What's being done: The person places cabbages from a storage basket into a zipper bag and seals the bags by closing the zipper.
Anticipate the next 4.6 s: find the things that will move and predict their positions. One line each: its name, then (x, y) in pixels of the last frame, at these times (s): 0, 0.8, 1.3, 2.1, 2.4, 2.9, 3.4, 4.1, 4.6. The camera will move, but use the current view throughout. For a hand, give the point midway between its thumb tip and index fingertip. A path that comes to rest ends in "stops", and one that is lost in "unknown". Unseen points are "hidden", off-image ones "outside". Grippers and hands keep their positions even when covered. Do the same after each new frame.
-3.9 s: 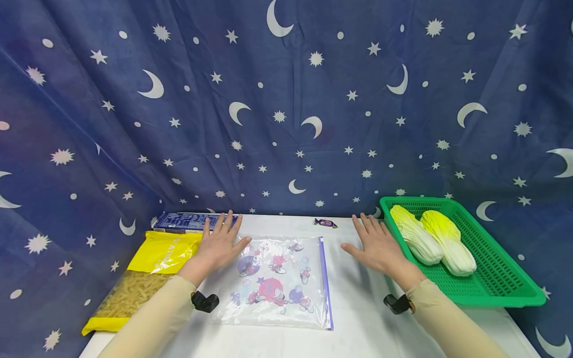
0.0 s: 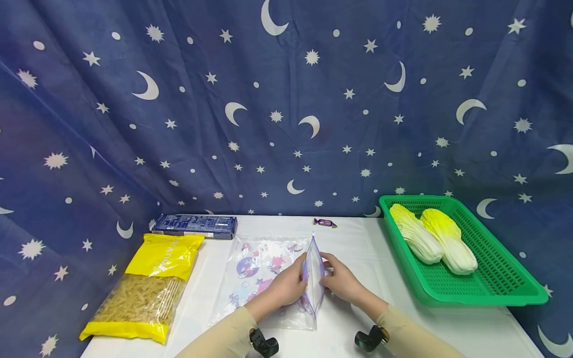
clear printed zipper bag: (274, 280) (279, 273) (285, 271) (288, 265) (289, 269) (289, 268) (290, 262) (290, 256) (290, 255)
left hand: (305, 267) (300, 266) (292, 261) (290, 253) (289, 252) (290, 250) (291, 247) (289, 239) (289, 240)
right hand: (319, 267) (321, 263) (328, 260) (328, 254) (333, 255) (333, 252) (334, 248) (326, 240) (326, 240)

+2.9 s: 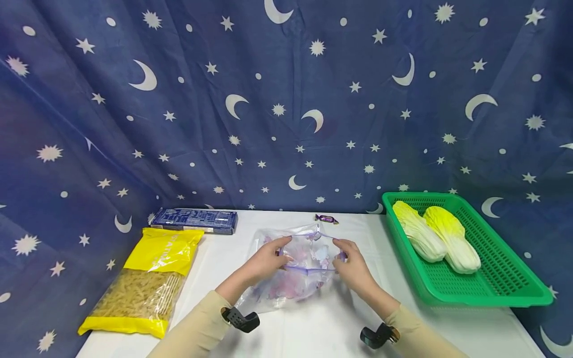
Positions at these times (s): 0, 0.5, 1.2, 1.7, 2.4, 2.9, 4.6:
clear printed zipper bag: (290, 266) (292, 260) (291, 254) (291, 253) (290, 254) stops
right hand: (334, 250) (336, 246) (328, 238) (328, 237) (338, 246) (389, 216) unknown

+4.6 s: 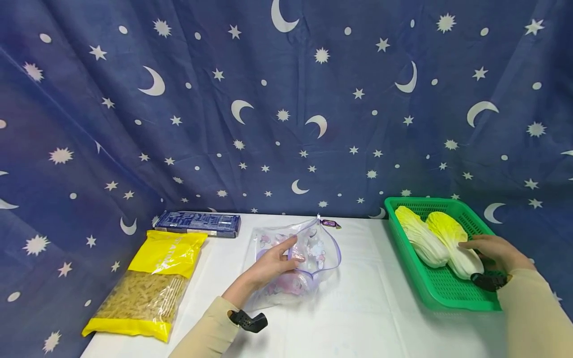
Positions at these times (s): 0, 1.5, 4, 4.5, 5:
yellow-white napa cabbage: (455, 245) (456, 245) (448, 202) (402, 204) (364, 217)

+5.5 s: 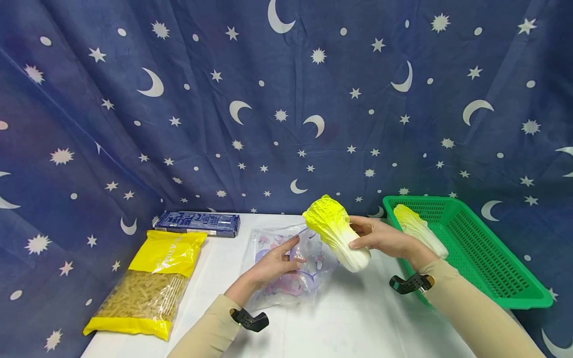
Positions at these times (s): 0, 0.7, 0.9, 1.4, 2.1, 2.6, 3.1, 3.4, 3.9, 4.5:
yellow-white napa cabbage: (338, 233) (338, 255) (340, 260) (341, 267) (341, 265) (341, 263) (340, 262) (336, 263) (333, 260) (328, 260)
right hand: (342, 232) (339, 251) (341, 257) (342, 263) (341, 261) (340, 260) (339, 259) (333, 259) (330, 253) (329, 252)

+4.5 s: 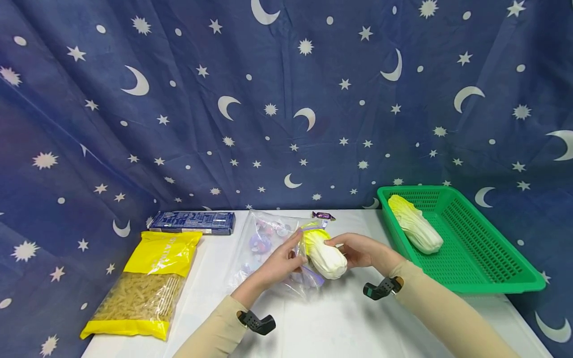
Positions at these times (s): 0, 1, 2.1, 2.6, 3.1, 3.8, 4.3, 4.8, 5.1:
clear printed zipper bag: (278, 256) (278, 257) (281, 251) (281, 243) (281, 245) (285, 243) (285, 249) (288, 248) (289, 250)
yellow-white napa cabbage: (323, 254) (316, 246) (314, 246) (314, 245) (314, 246) (314, 243) (311, 247) stops
right hand: (324, 246) (321, 240) (319, 243) (315, 243) (318, 245) (317, 239) (313, 251) (315, 246) (327, 238)

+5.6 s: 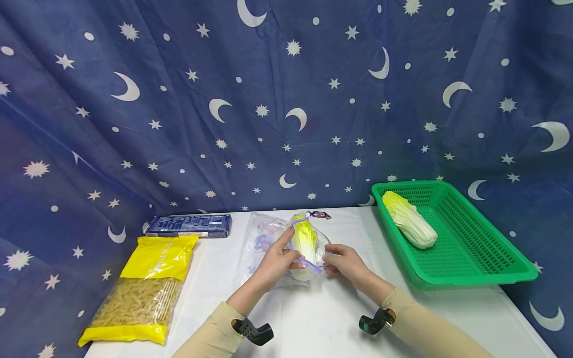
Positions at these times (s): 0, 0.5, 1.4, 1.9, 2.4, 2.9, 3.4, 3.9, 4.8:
clear printed zipper bag: (284, 251) (284, 250) (285, 244) (287, 238) (292, 227) (296, 222) (296, 224) (297, 225) (288, 221)
yellow-white napa cabbage: (304, 249) (302, 249) (296, 237) (295, 229) (297, 220) (299, 214) (297, 216) (295, 224) (277, 244)
left hand: (296, 240) (288, 237) (274, 227) (271, 219) (271, 208) (272, 199) (273, 192) (272, 190) (266, 189)
right hand: (323, 253) (323, 244) (319, 225) (315, 216) (315, 201) (317, 193) (318, 191) (318, 189) (314, 196)

